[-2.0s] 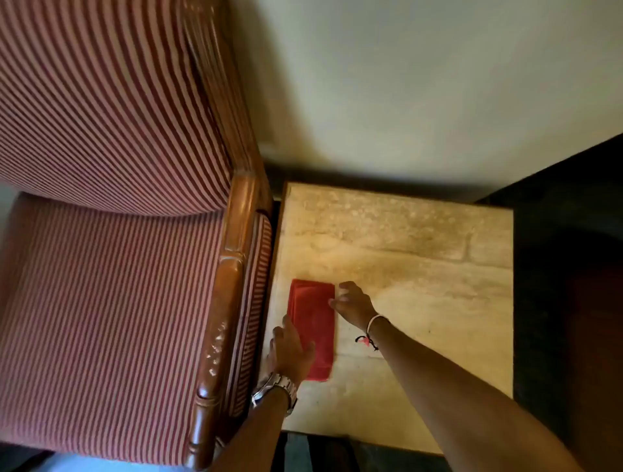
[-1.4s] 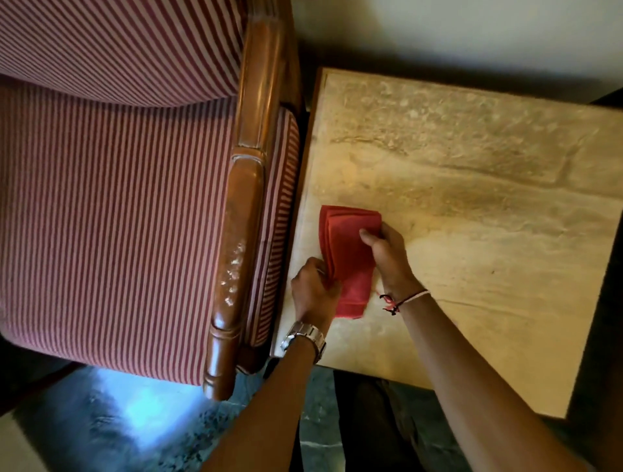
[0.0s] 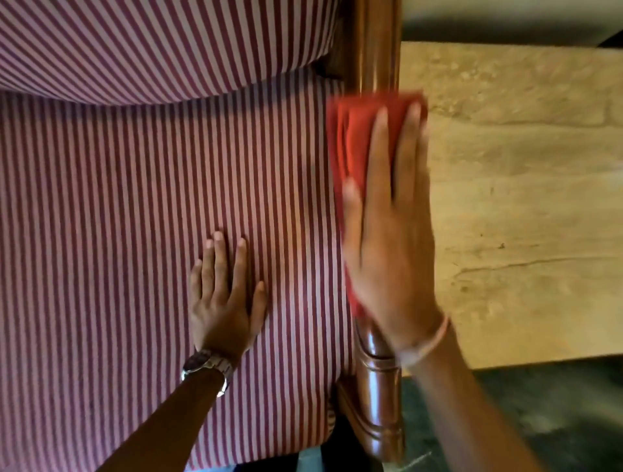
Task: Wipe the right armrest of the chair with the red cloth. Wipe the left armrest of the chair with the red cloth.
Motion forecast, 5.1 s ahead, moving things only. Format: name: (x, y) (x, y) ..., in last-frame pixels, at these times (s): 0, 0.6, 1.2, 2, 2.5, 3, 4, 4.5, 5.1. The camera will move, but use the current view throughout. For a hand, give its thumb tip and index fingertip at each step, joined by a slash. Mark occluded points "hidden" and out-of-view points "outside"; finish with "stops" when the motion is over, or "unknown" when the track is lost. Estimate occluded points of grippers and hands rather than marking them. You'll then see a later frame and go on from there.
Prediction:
folded red cloth: (375, 200) (380, 266) (380, 172) (378, 164) (382, 194) (378, 226) (377, 173) (380, 270) outside
left hand: (257, 279)/(235, 241) (254, 281)/(233, 242) (255, 282)/(234, 245) (252, 283)/(231, 246) (253, 282)/(232, 242) (253, 282)/(232, 243) (252, 281)/(233, 243) (301, 272)/(303, 244) outside
right hand: (352, 185)/(388, 130) (350, 242)/(387, 190) (346, 161)/(381, 99) (335, 155)/(358, 84) (351, 170)/(388, 113) (346, 192)/(381, 131) (346, 152)/(384, 94) (412, 217)/(439, 175) outside/(15, 188)

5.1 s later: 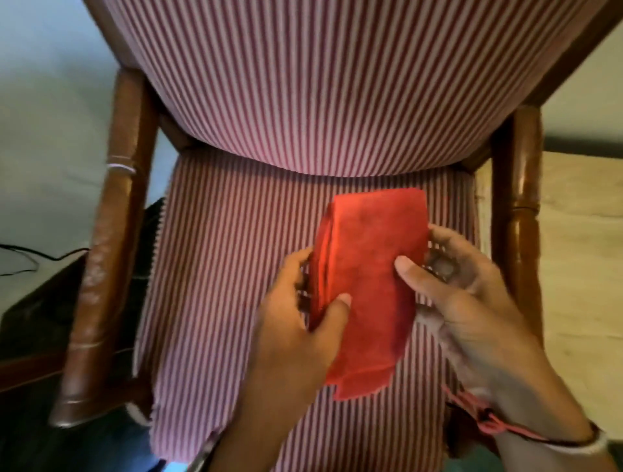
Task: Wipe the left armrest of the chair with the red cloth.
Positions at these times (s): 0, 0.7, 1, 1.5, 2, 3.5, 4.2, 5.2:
folded red cloth: (369, 289) (100, 276) (100, 265) (95, 281) (120, 155) (98, 288) (96, 284) (99, 268)
left hand: (353, 296)/(336, 257) (129, 310)/(98, 242) (132, 255)/(109, 219) (127, 284)/(112, 242) (142, 160)/(126, 115) (127, 287)/(112, 247) (130, 280)/(114, 239) (76, 294)/(60, 253)
right hand: (406, 264)/(408, 230) (210, 273)/(224, 241) (234, 285)/(244, 253) (234, 283)/(245, 250) (238, 284)/(248, 251) (237, 285)/(246, 252) (235, 286)/(245, 252) (116, 229)/(130, 212)

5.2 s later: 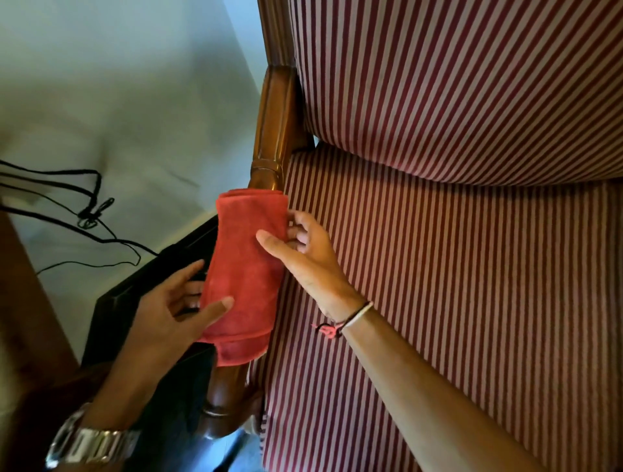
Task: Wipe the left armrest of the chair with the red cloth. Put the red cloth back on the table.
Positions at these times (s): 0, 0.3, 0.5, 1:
folded red cloth: (244, 275) (309, 270) (394, 281) outside
left hand: (230, 303)/(204, 256) (300, 312)/(285, 255) (383, 315)/(367, 256) outside
right hand: (264, 236)/(272, 217) (328, 234)/(328, 209) (417, 236)/(413, 210) outside

